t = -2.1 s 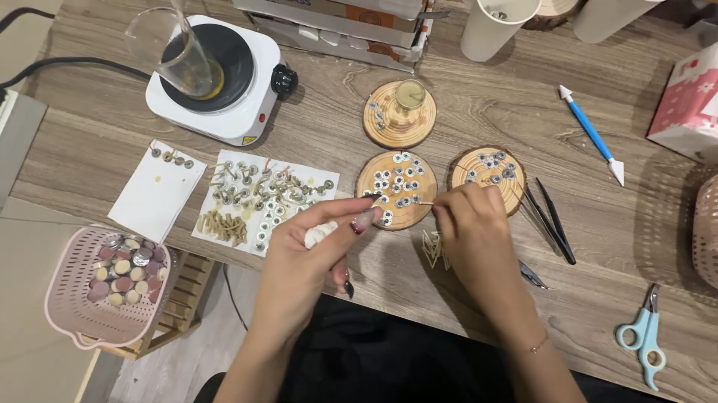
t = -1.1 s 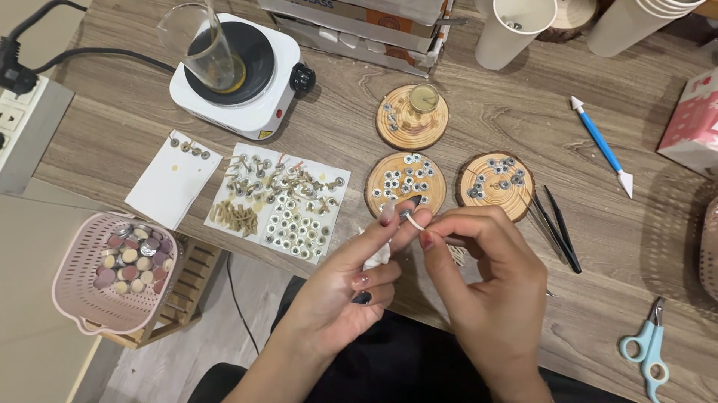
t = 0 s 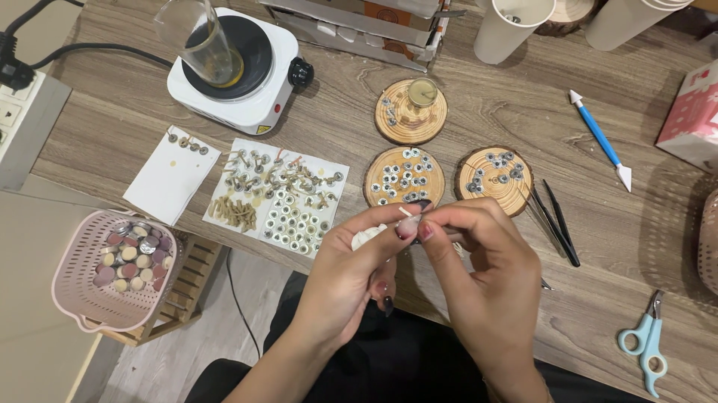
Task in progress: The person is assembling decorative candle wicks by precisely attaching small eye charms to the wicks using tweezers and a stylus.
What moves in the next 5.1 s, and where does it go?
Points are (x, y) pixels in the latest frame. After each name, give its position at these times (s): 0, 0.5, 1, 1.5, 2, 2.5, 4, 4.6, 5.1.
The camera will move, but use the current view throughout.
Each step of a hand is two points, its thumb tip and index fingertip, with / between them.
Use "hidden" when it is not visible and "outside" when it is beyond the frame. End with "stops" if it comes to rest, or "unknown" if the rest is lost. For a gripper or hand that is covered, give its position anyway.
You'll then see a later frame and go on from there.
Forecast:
crumpled white tissue: (368, 236) (357, 239) (356, 242) (356, 231) (368, 235) (260, 204) (315, 231) (323, 227) (330, 224)
short cream wick: (408, 214) (406, 217) (404, 224) (390, 212) (396, 152) (401, 109) hidden hidden hidden
small round metal wick tab: (416, 219) (419, 219) (422, 227) (416, 218) (407, 156) (401, 113) hidden hidden hidden
left hand: (404, 230)/(419, 213) (403, 228)/(411, 214) (406, 234)/(408, 223) (397, 220)/(410, 221) (400, 222)/(392, 200) (287, 179)/(281, 147) (315, 186)/(338, 178) (333, 196)/(344, 227) (370, 200)/(375, 183)
right hand: (423, 230)/(427, 218) (431, 233)/(425, 219) (428, 232)/(422, 221) (420, 223)/(418, 212) (400, 221)/(398, 196) (406, 100)/(407, 92) (416, 151)/(419, 142) (421, 143)/(430, 142) (431, 147)/(432, 143)

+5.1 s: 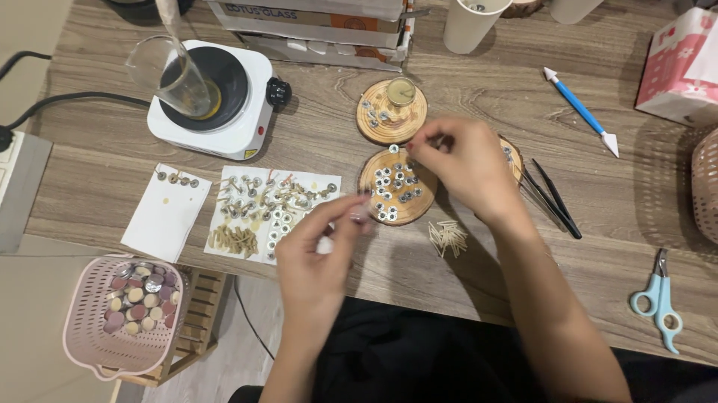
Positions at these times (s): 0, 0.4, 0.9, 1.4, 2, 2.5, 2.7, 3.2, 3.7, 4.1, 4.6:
crumpled white tissue: (325, 243) (385, 247) (379, 251) (375, 255) (377, 251) (382, 253) (383, 253) (387, 255) (376, 247) (379, 253) (394, 269)
small round metal wick tab: (408, 147) (430, 211) (395, 193) (403, 196) (423, 204) (426, 206) (428, 207) (434, 209) (412, 201) (442, 225) hidden
short cream wick: hidden hidden hidden (460, 215) (437, 207) (439, 208) (436, 209) (436, 208) (423, 202) (433, 212) (425, 205)
left hand: (361, 214)/(365, 196) (429, 223)/(426, 197) (381, 200)/(397, 195) (379, 201)/(403, 190) (408, 214)/(420, 193) (416, 216)/(426, 195) (418, 216)/(427, 193) (425, 222)/(428, 198) (409, 215)/(411, 189) (428, 236)/(421, 197) (436, 249)/(442, 208)
right hand: (415, 152)/(415, 147) (443, 210)/(430, 210) (444, 237)/(448, 227) (468, 214)/(462, 203) (454, 216)/(455, 203) (449, 218)/(456, 205) (444, 221)/(452, 210) (442, 219)/(447, 209) (468, 214)/(464, 203) (447, 230)/(449, 205) (446, 227)/(450, 215)

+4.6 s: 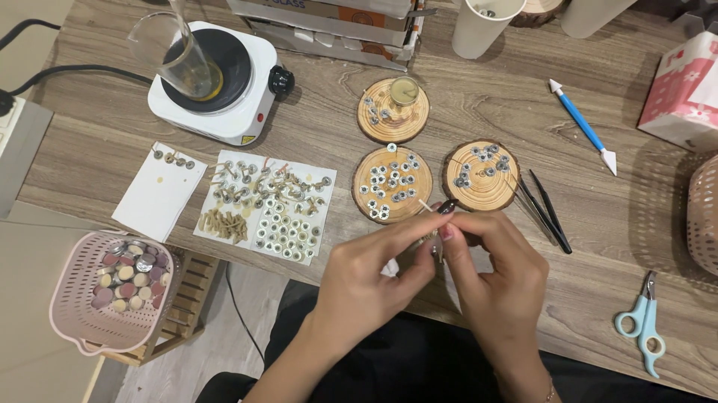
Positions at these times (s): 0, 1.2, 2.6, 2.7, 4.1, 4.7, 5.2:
crumpled white tissue: (389, 268) (306, 239) (272, 242) (275, 242) (308, 241) (401, 249) (399, 252)
short cream wick: (426, 206) (387, 163) hidden hidden hidden hidden hidden
small round metal wick tab: (392, 148) (392, 148) (390, 147) (393, 148) (457, 142) (481, 181) (463, 203)
left hand: (433, 251)/(443, 210) (363, 237)/(327, 162) (305, 209)/(303, 180) (308, 210)/(306, 181) (350, 217)/(348, 184) (462, 221)/(459, 177) (456, 220)/(457, 192)
right hand: (445, 230)/(451, 218) (397, 161)/(392, 159) (390, 149)/(404, 145) (393, 151)/(406, 146) (450, 148)/(435, 151) (489, 177)/(462, 175) (471, 190)/(436, 189)

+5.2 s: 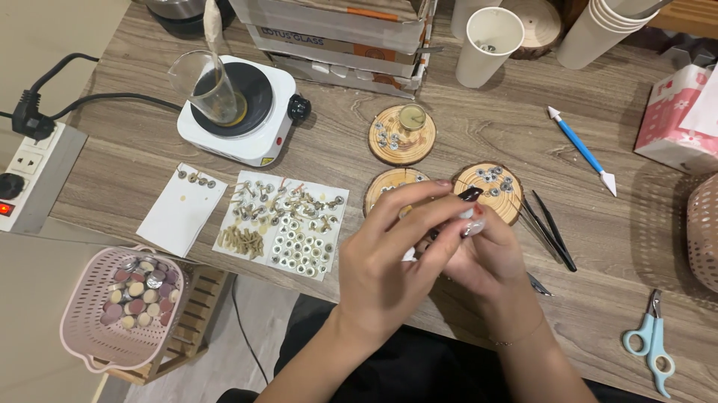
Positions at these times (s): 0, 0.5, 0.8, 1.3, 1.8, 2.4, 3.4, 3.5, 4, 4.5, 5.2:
blue stylus with white tips: (581, 149) (581, 149) (581, 149) (581, 149) (581, 149) (581, 149) (595, 179) (562, 210) (553, 234) (556, 238) (525, 244)
crumpled white tissue: (409, 255) (393, 263) (389, 263) (372, 241) (398, 259) (394, 258) (359, 242) (360, 244) (364, 248) (369, 251) hidden
small round metal wick tab: (467, 213) (455, 224) (451, 224) (422, 207) (431, 209) (424, 214) (413, 207) (415, 212) (421, 216) (426, 217) (406, 214)
left hand: (461, 226)/(460, 199) (450, 236)/(453, 208) (445, 235)/(446, 209) (408, 217)/(422, 203) (416, 216)/(439, 206) (411, 223)/(429, 204) (396, 209)/(415, 201) (401, 214)/(418, 201) (405, 214)/(427, 206) (411, 215)/(431, 205) (398, 216)/(417, 200)
right hand: (473, 203)/(441, 202) (473, 221)/(444, 206) (470, 220)/(449, 218) (508, 220)/(504, 196) (530, 240)/(542, 231) (591, 225)/(607, 217) (547, 206)/(542, 193) (504, 222)/(505, 216) (473, 230)/(483, 211) (471, 229)/(475, 212) (445, 225)/(449, 214)

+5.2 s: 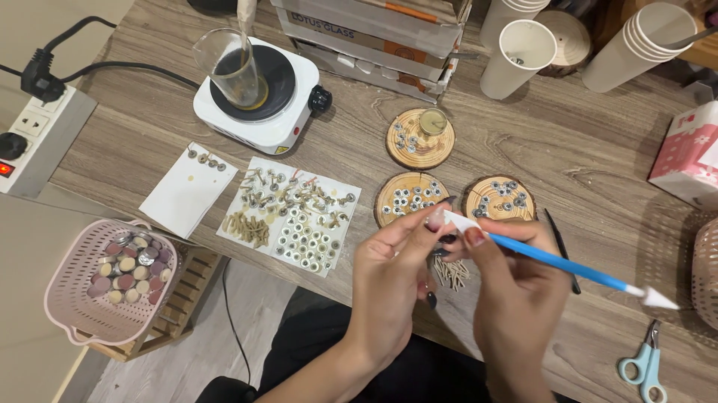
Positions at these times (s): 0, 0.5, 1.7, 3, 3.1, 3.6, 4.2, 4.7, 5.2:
blue stylus with white tips: (558, 262) (420, 117) outside outside outside outside outside outside outside
small round metal wick tab: (438, 219) (308, 116) (192, 3) (207, 1) (208, 2) outside outside outside outside
left hand: (432, 221)/(448, 207) (302, 122)/(315, 107) outside (183, 0)/outside outside outside outside outside outside
right hand: (474, 235)/(480, 225) (345, 123)/(351, 111) (243, 11)/(246, 5) outside outside (234, 2)/outside outside outside outside

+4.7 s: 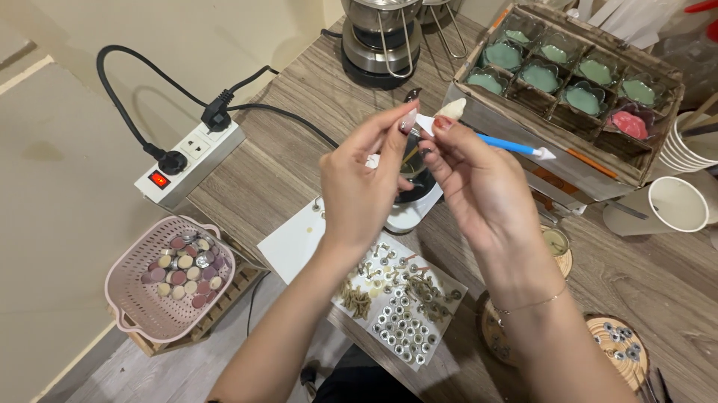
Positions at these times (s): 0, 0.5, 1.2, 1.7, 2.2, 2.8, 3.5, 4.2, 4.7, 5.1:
blue stylus with white tips: (491, 140) (512, 132) outside outside outside stops
crumpled white tissue: (372, 161) (368, 155) (466, 265) (540, 346) (507, 367) (503, 385) outside outside outside outside
small round metal wick tab: (413, 118) (415, 120) (466, 170) (612, 349) (564, 359) (557, 372) (543, 366) (599, 402) outside outside
left hand: (404, 124)/(412, 100) (409, 126)/(417, 104) (447, 170)/(470, 155) (610, 357)/(609, 341) (557, 365)/(558, 348) (554, 375)/(560, 354) (536, 375)/(541, 349) outside/(601, 389) outside/(610, 389) outside/(623, 397)
right hand: (449, 128)/(437, 123) (451, 125)/(446, 118) (636, 260)/(633, 250) outside outside outside outside/(600, 399) outside outside outside

